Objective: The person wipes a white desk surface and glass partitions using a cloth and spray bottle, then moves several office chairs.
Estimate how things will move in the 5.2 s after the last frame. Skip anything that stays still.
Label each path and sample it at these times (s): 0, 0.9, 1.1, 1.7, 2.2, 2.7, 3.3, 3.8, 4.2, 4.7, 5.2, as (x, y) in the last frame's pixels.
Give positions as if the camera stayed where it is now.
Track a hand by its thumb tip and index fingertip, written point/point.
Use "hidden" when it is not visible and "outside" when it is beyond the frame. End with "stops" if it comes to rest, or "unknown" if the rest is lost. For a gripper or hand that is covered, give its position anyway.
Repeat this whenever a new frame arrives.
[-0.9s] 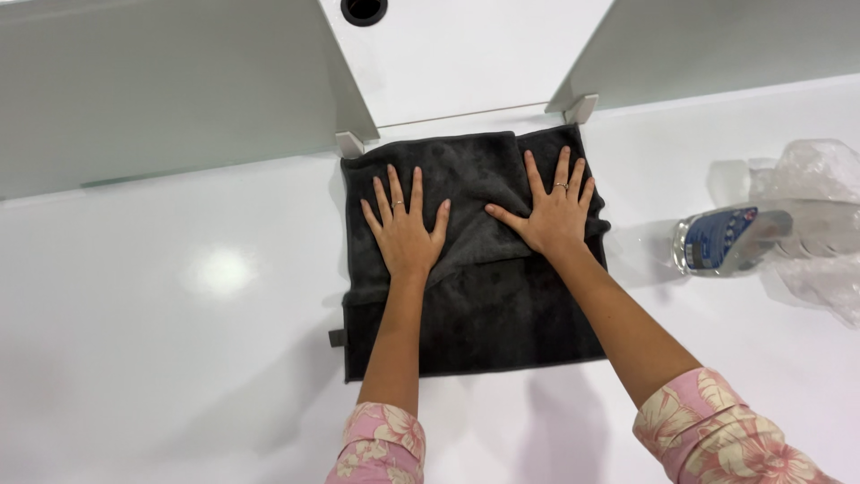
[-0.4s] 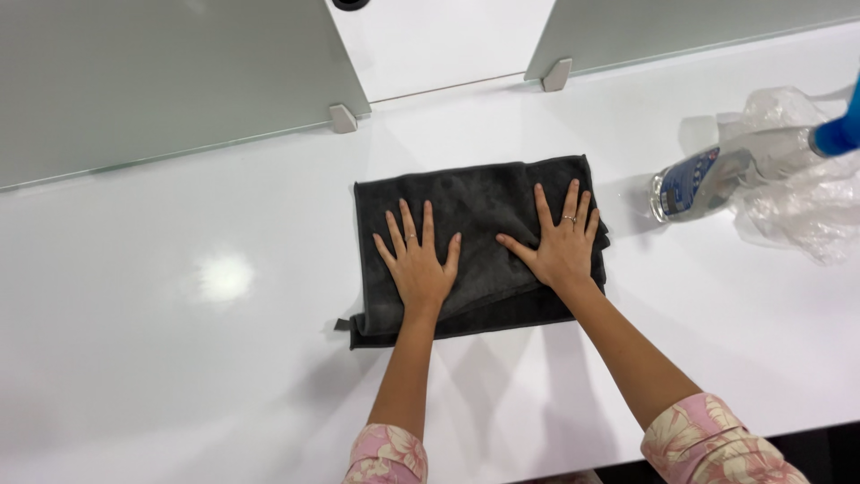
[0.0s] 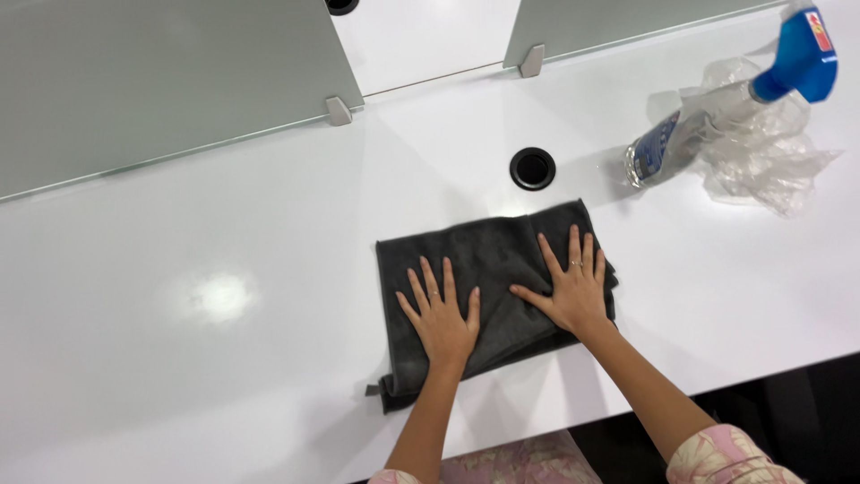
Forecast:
dark gray microfiber cloth: (494, 298) (541, 296) (544, 286) (535, 209) (534, 184) (526, 176) (535, 187) (558, 278) (550, 362) (516, 380) (478, 357)
left hand: (474, 290)/(445, 259) (526, 291)/(490, 252) (524, 259)/(492, 225) (500, 157)/(471, 129) (494, 127)/(462, 102) (491, 119)/(457, 95) (509, 158)/(474, 132) (543, 269)/(515, 238) (529, 349)/(501, 314) (501, 383)/(469, 345) (457, 366)/(411, 324)
right hand: (513, 294)/(542, 234) (556, 291)/(589, 208) (560, 258)/(602, 176) (531, 132)/(586, 71) (526, 116)/(582, 46) (533, 109)/(577, 52) (554, 147)/(594, 101) (577, 262)/(598, 213) (568, 348)/(585, 295) (552, 385)/(572, 329) (516, 341)/(549, 281)

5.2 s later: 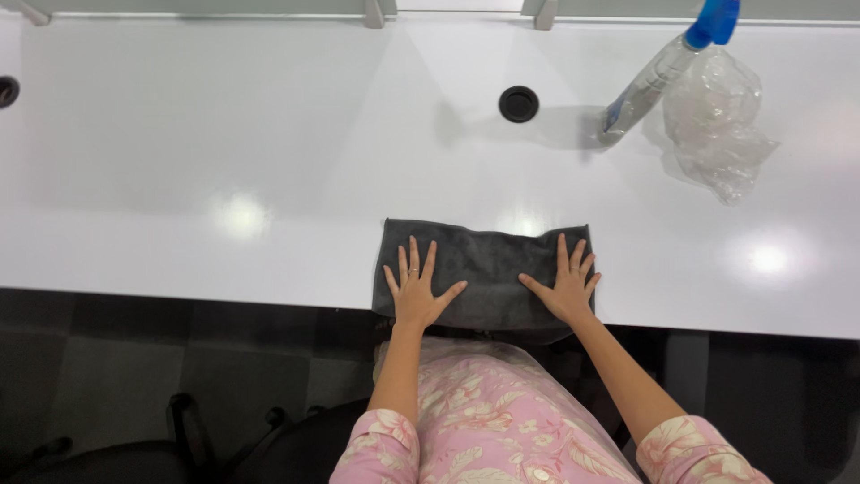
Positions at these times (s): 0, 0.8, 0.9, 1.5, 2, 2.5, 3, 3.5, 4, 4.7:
dark gray microfiber cloth: (484, 285) (484, 275) (485, 277) (438, 277) (436, 282) (442, 238) (445, 205) (443, 199) (452, 168) (476, 192)
left hand: (465, 285)/(432, 241) (464, 278)/(433, 229) (465, 277)/(434, 227) (412, 252)/(384, 205) (404, 277)/(386, 240) (413, 202)/(394, 169) (415, 162)/(394, 127) (444, 236)/(436, 200) (468, 194)/(461, 158) (487, 260)/(475, 215)
right hand: (520, 280)/(563, 237) (518, 277)/(558, 239) (515, 278)/(558, 239) (470, 287)/(500, 236) (479, 302)/(505, 260) (484, 229)/(510, 180) (486, 188)/(510, 143) (467, 261)/(477, 215) (495, 223)/(509, 174) (521, 274)/(525, 225)

